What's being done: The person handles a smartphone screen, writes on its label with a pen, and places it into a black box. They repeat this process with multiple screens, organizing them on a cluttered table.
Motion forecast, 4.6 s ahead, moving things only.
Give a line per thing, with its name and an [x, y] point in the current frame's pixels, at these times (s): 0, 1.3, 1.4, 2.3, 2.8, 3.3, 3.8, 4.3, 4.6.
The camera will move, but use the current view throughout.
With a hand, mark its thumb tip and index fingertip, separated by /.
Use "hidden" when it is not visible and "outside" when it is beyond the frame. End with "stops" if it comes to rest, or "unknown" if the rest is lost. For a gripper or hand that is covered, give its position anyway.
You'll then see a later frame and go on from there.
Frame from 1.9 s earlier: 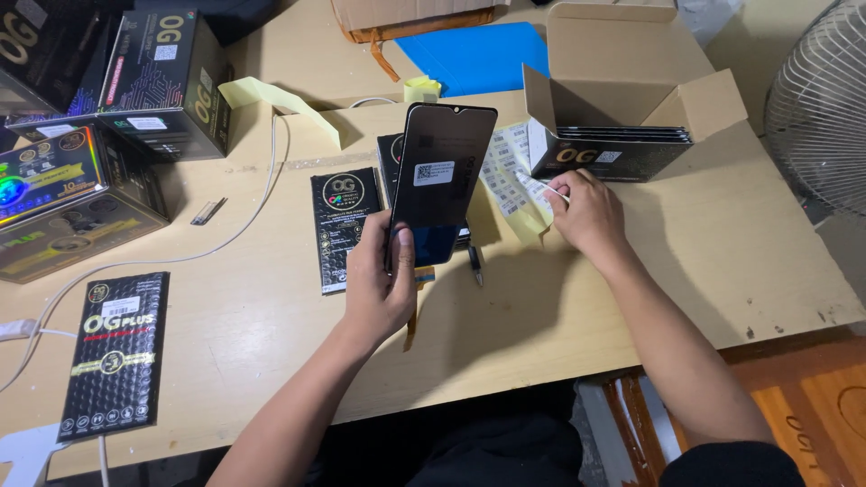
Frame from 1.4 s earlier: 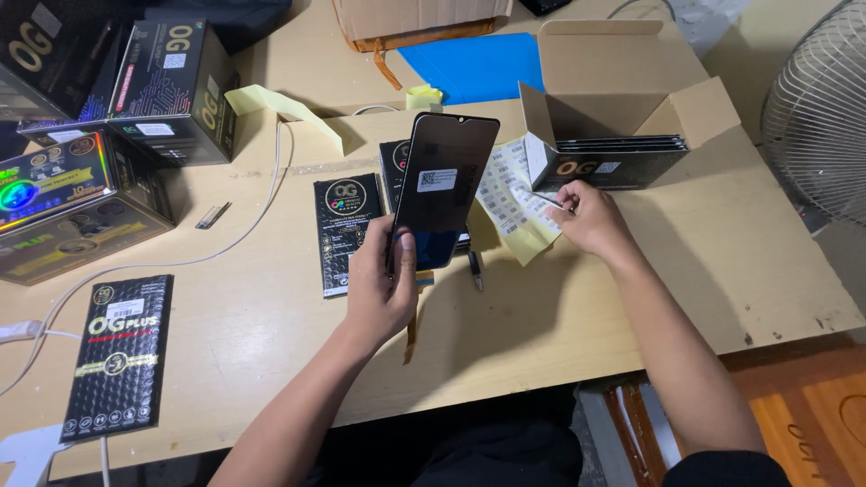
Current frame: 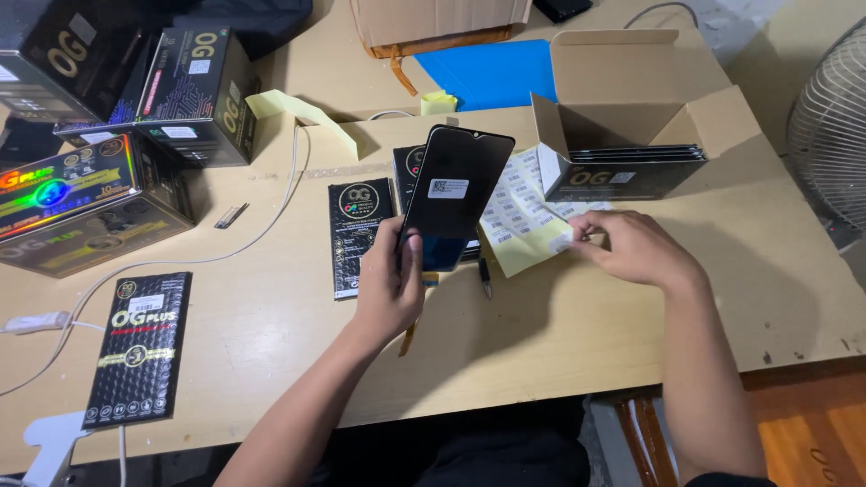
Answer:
phone screen with orange ribbon cable: [451, 200] [441, 210] [449, 215] [409, 231] [414, 232] [456, 259] [474, 251] [475, 251] [481, 252]
small white barcode sticker: hidden [436, 213] [445, 218] [402, 231] [414, 229] [452, 259] [470, 248] [471, 248] [477, 247]
left hand: [409, 240]/[422, 235] [429, 256]/[431, 225] [435, 256]/[439, 226] [415, 227]/[405, 210] [394, 224]/[408, 199] [409, 250]/[411, 242] outside outside outside
right hand: [575, 246]/[575, 245] [445, 204]/[481, 150] [455, 204]/[463, 191] [505, 267]/[492, 263] [511, 262]/[501, 258] [469, 253]/[476, 269] [488, 247]/[468, 233] [488, 247]/[471, 233] [495, 244]/[479, 230]

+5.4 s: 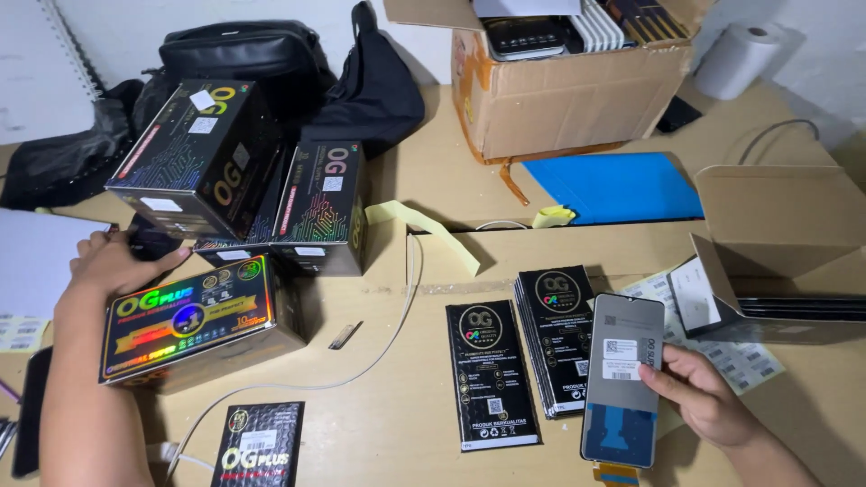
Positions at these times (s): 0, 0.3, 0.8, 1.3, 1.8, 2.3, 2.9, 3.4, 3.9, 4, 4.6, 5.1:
phone screen with orange ribbon cable: [622, 379] [620, 377] [619, 374] [643, 388] [691, 403] [615, 395] [594, 402] [626, 428] [633, 440] [634, 442] [632, 442] [651, 452]
black and clear pen: hidden hidden hidden hidden hidden [662, 436] [728, 432] [789, 460] outside outside outside outside
small white barcode sticker: [620, 371] [617, 366] [616, 363] [638, 380] [686, 399] [612, 391] [593, 397] [621, 427] [635, 445] [637, 447] [636, 449] [655, 459]
left hand: [191, 252]/[132, 237] [185, 250]/[133, 238] [185, 255]/[139, 237] [49, 217]/[46, 229] [621, 394]/[614, 351] [603, 396]/[606, 378] [579, 403]/[572, 360] [647, 441]/[620, 401] [652, 471]/[614, 405] [650, 472]/[613, 406] [652, 473]/[618, 411] [670, 483]/[652, 435]
right hand: [644, 374]/[616, 349] [642, 370]/[616, 346] [640, 365]/[614, 341] [669, 384]/[633, 365] [721, 395]/[700, 414] [674, 439]/[684, 428] [739, 454]/[671, 364] [725, 463]/[716, 456] [698, 452]/[730, 482] [703, 450]/[738, 485] [703, 449]/outside [711, 455]/outside

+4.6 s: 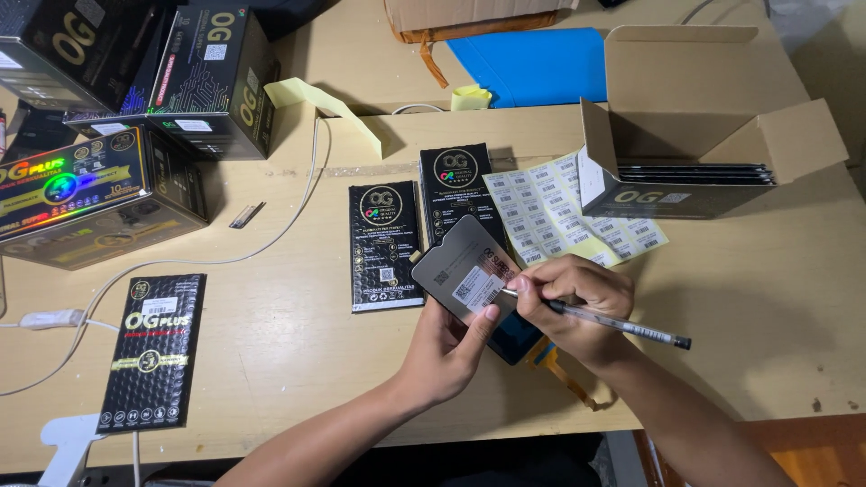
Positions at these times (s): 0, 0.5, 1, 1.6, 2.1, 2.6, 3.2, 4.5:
phone screen with orange ribbon cable: [480, 288] [480, 287] [479, 288] [472, 286] [442, 261] [466, 275] [537, 234] [529, 237]
black OG packaging sleeve: [384, 245] [384, 245] [384, 245] [384, 245] [384, 245] [384, 245] [387, 244] [451, 282]
black and clear pen: [598, 318] [595, 320] [598, 321] [659, 268] [518, 254] [548, 258] stops
small white barcode sticker: [483, 294] [483, 293] [483, 294] [471, 286] [439, 259] [464, 270] [538, 225] hidden
left hand: [491, 311]/[474, 264] [490, 310]/[487, 275] [491, 312]/[484, 276] [477, 302]/[450, 251] [451, 264]/[433, 233] [473, 275]/[462, 243] [419, 252]/[360, 200] [496, 284]/[464, 231]
right hand: [511, 274]/[543, 306] [519, 280]/[547, 306] [520, 280]/[544, 303] [588, 245]/[603, 275] [519, 248]/[523, 239] [533, 239]/[518, 212] [578, 217]/[591, 154] [546, 284]/[587, 223]

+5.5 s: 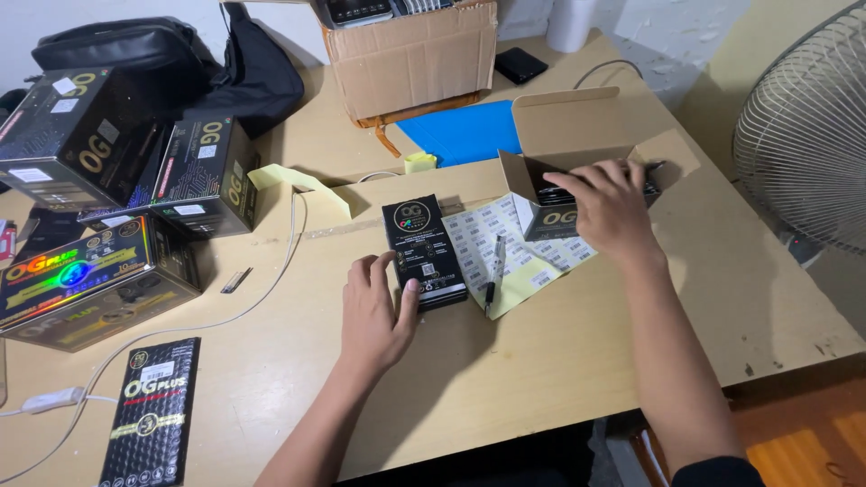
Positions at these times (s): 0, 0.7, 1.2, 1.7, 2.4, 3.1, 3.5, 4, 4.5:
phone screen with orange ribbon cable: hidden hidden hidden hidden hidden hidden [489, 228] [471, 252] [419, 258]
black OG packaging sleeve: [425, 249] [425, 249] [417, 248] [404, 245] [438, 266] [416, 299] [384, 280] [355, 274] [330, 256]
left hand: [413, 283]/[391, 253] [410, 280]/[382, 259] [405, 275]/[391, 267] [382, 273]/[382, 265] [413, 297]/[403, 254] [437, 335]/[451, 275] [420, 316]/[387, 257] [364, 266]/[358, 251] [374, 270]/[376, 252]
right hand: [582, 191]/[550, 179] [568, 194]/[570, 185] [542, 419]/[483, 416] outside/[457, 455] [494, 258]/[487, 232] [487, 298]/[481, 305] [547, 207]/[535, 210] [531, 220]/[525, 221] [491, 252]/[481, 254]

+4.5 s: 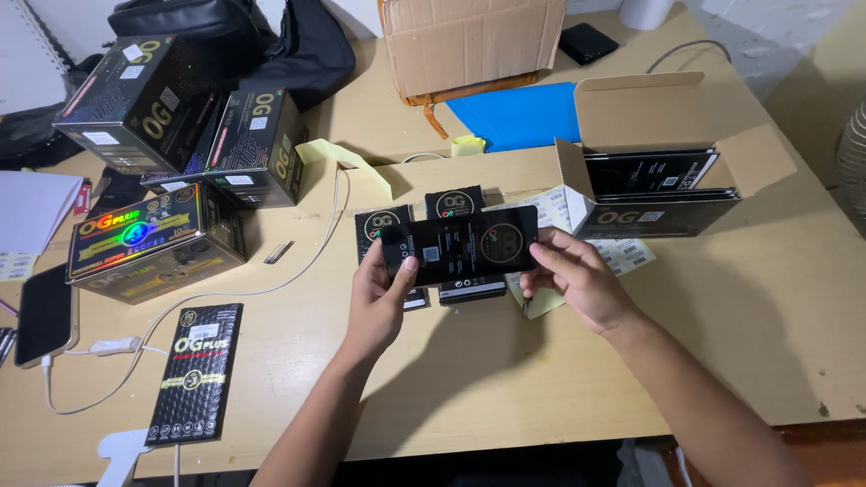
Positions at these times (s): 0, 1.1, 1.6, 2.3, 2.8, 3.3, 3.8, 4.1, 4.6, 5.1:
phone screen with orange ribbon cable: [460, 246] [456, 233] [448, 228] [440, 225] [479, 297] [484, 287] [475, 253] [460, 234] [488, 255] [493, 260]
left hand: [413, 255]/[417, 236] [427, 275]/[419, 267] [417, 287]/[409, 262] [414, 271]/[410, 247] [426, 284]/[433, 290] [423, 267]/[436, 293] [417, 258]/[441, 256] [403, 258]/[428, 243] [436, 274]/[462, 251] [431, 275]/[457, 256]
right hand: [537, 246]/[525, 247] [476, 361]/[489, 355] [541, 323]/[548, 309] [526, 297]/[537, 294] [554, 233]/[553, 254] [565, 229]/[564, 250] [561, 223]/[561, 233] [546, 238]/[548, 235] [495, 294]/[482, 275] [567, 227]/[551, 228]

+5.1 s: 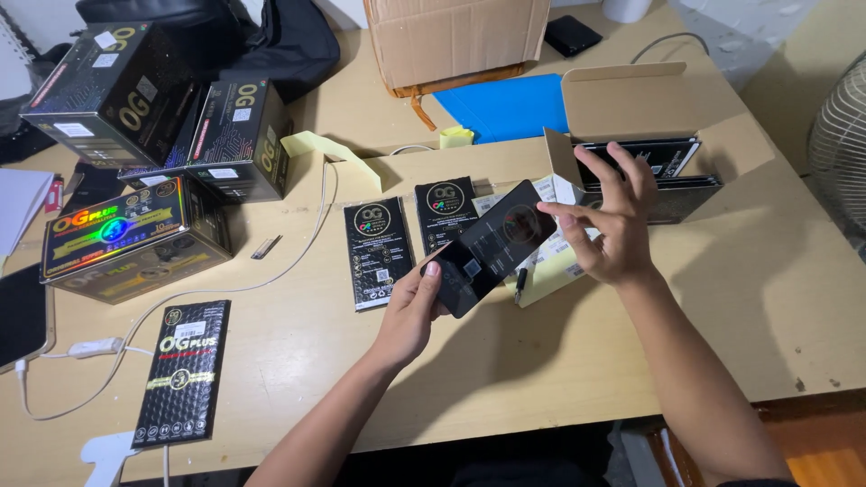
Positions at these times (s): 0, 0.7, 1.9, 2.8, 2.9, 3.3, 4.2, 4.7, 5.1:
phone screen with orange ribbon cable: [491, 249] [502, 275] [469, 269] [479, 272] [480, 276] [480, 274] [463, 287] [448, 283] [423, 259]
black and clear pen: [522, 277] [522, 277] [522, 277] [522, 277] [522, 277] [522, 277] [522, 277] [568, 274] [579, 243]
yellow sheet of barcode stickers: [558, 252] [558, 252] [559, 242] [549, 236] stops
small white barcode sticker: hidden hidden hidden [636, 249] [618, 269] [490, 285] [457, 287] [448, 279] [426, 250]
left hand: [430, 265]/[455, 245] [442, 268]/[457, 256] [457, 279]/[467, 266] [466, 285]/[475, 281] [466, 287]/[475, 284] [469, 294]/[474, 283] [469, 285]/[460, 287] [457, 271]/[446, 264] [413, 252]/[414, 230]
right hand: [565, 214]/[548, 216] [555, 268]/[564, 259] [592, 266]/[596, 251] [627, 252]/[627, 266] [594, 279]/[600, 284] [492, 281]/[484, 258] [481, 280]/[494, 285] [560, 285]/[591, 295] [562, 263]/[560, 258]

